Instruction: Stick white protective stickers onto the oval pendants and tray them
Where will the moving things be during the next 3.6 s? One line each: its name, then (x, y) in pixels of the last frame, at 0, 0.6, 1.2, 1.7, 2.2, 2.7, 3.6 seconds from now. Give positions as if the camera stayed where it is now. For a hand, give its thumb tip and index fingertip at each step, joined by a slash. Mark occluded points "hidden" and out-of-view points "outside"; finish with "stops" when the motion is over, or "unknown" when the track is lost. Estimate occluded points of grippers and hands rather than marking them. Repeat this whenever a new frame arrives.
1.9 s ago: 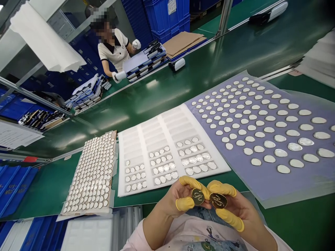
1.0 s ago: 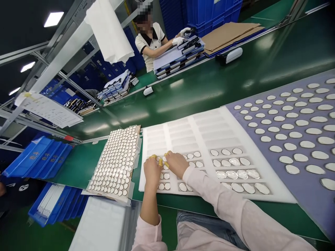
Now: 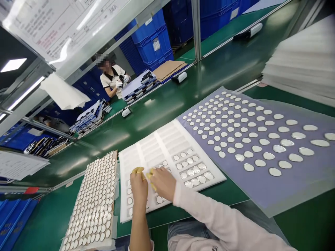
oval gold pendant with white back: (222, 154) (218, 149) (239, 184) (216, 199) (210, 211) (205, 210) (195, 208)
oval gold pendant with white back: (249, 167) (249, 168) (241, 184) (218, 202) (214, 213) (211, 210) (215, 213)
left hand: (141, 176)/(145, 168) (222, 161)/(224, 158) (247, 192)/(236, 188) (221, 213)/(214, 205) (213, 221)/(206, 202) (199, 209)/(201, 196) (196, 225)/(193, 198)
right hand: (153, 182)/(151, 178) (252, 171)/(249, 173) (246, 188)/(241, 189) (225, 208)/(224, 214) (221, 208)/(216, 212) (210, 210)/(208, 207) (216, 217)/(209, 205)

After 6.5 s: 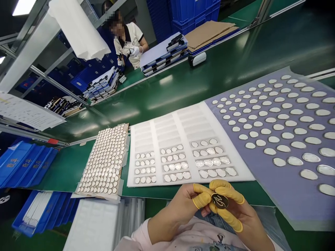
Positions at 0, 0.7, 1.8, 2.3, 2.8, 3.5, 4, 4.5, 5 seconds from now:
oval gold pendant with white back: (219, 201) (214, 184) (212, 133) stops
oval gold pendant with white back: (243, 137) (243, 137) (243, 137) (245, 135) (245, 141) (254, 198) (246, 207) (239, 206) (228, 197)
oval gold pendant with white back: (250, 146) (250, 146) hidden (253, 146) (247, 147) (258, 202) (250, 209) (247, 210) (234, 199)
left hand: (209, 196)/(212, 204) (207, 183)/(209, 184) (224, 160)/(227, 161) (240, 137)/(242, 138) (247, 140)/(250, 142) (271, 215)/(246, 203) (265, 230)/(234, 203) (238, 211)/(247, 200) (229, 193)/(226, 191)
right hand: (218, 206)/(216, 193) (220, 181)/(214, 182) (243, 142)/(247, 139) (248, 148)/(252, 148) (243, 145)/(246, 144) (258, 205)/(260, 212) (250, 216)/(255, 224) (255, 199)/(240, 214) (231, 203)/(222, 192)

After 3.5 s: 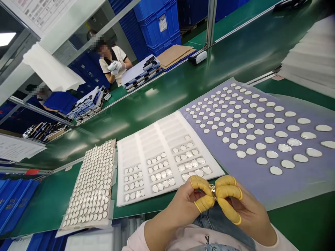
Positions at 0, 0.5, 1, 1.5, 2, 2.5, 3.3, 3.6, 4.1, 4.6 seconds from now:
oval gold pendant with white back: (212, 190) (207, 199) (204, 200) (200, 194) (199, 196) (193, 195) (189, 188) (188, 183) (186, 182) (177, 146)
oval gold pendant with white back: (214, 192) (210, 200) (207, 201) (203, 195) (202, 197) (207, 199) (206, 205) (212, 199) (202, 201) (186, 144)
left hand: (217, 201)/(208, 196) (214, 215)/(200, 198) (203, 205)/(206, 193) (198, 190)/(199, 189) (201, 199)/(199, 191) (191, 205)/(189, 185) (189, 199)/(186, 179) (187, 192)/(183, 176) (187, 191)/(181, 176) (175, 146)/(175, 143)
right hand: (215, 195)/(218, 200) (213, 207)/(213, 212) (210, 190)/(207, 207) (202, 199)/(195, 191) (203, 201)/(192, 188) (210, 207)/(205, 196) (211, 213)/(200, 200) (218, 206)/(204, 188) (206, 209)/(194, 190) (186, 146)/(184, 141)

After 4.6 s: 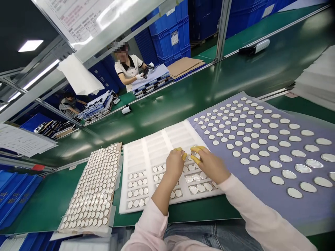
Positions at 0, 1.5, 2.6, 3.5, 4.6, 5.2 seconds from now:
oval gold pendant with white back: hidden hidden (250, 185) (222, 222) (213, 215) (212, 221)
oval gold pendant with white back: (253, 170) (258, 171) (260, 193) (224, 224) (215, 218) (229, 226)
left hand: (183, 155)/(183, 153) (207, 163)/(213, 161) (240, 188)/(233, 189) (223, 235)/(207, 203) (215, 217)/(207, 209) (209, 236)/(202, 204)
right hand: (195, 156)/(192, 152) (258, 175)/(255, 173) (250, 200)/(249, 202) (226, 227)/(223, 231) (215, 221)/(207, 213) (231, 232)/(224, 217)

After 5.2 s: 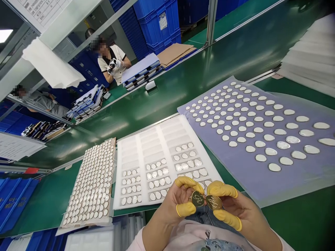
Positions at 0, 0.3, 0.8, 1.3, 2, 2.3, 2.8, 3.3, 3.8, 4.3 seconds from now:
oval gold pendant with white back: (197, 199) (198, 199) (199, 195) (198, 196) (171, 151) stops
oval gold pendant with white back: (214, 202) (215, 202) (213, 197) (208, 207) (214, 190) (216, 190) (210, 193) (206, 194) (204, 194) (179, 173)
left hand: (197, 213)/(192, 186) (198, 216)/(192, 185) (199, 210)/(192, 182) (200, 206)/(194, 179) (170, 154)/(174, 151) (171, 152)/(175, 155) (208, 193)/(205, 199) (205, 190)/(201, 198) (206, 189)/(201, 198) (180, 168)/(180, 174)
right hand: (217, 207)/(212, 195) (217, 207)/(214, 194) (214, 202)/(212, 190) (208, 214)/(201, 193) (212, 196)/(209, 184) (213, 194)/(211, 184) (210, 196)/(211, 190) (209, 190)/(212, 201) (205, 186)/(213, 200) (217, 181)/(221, 194)

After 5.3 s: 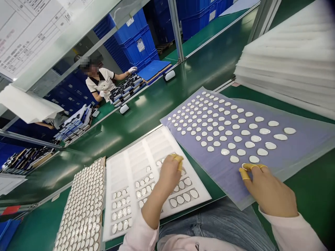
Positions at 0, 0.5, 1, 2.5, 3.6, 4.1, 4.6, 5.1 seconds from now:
oval gold pendant with white back: (210, 149) (211, 148) (224, 173) (190, 218) (177, 205) (178, 210) (172, 208) (143, 181)
oval gold pendant with white back: (246, 166) (247, 167) hidden (194, 218) (196, 208) (195, 211) (189, 208) (168, 184)
left hand: (173, 162)/(178, 160) (206, 151)/(211, 153) (220, 174)/(221, 177) (188, 219)/(195, 212) (177, 217)/(180, 196) (179, 226)/(178, 201) (174, 223)/(174, 200) (147, 180)/(145, 173)
right hand: (242, 170)/(243, 174) (246, 168)/(250, 176) unknown

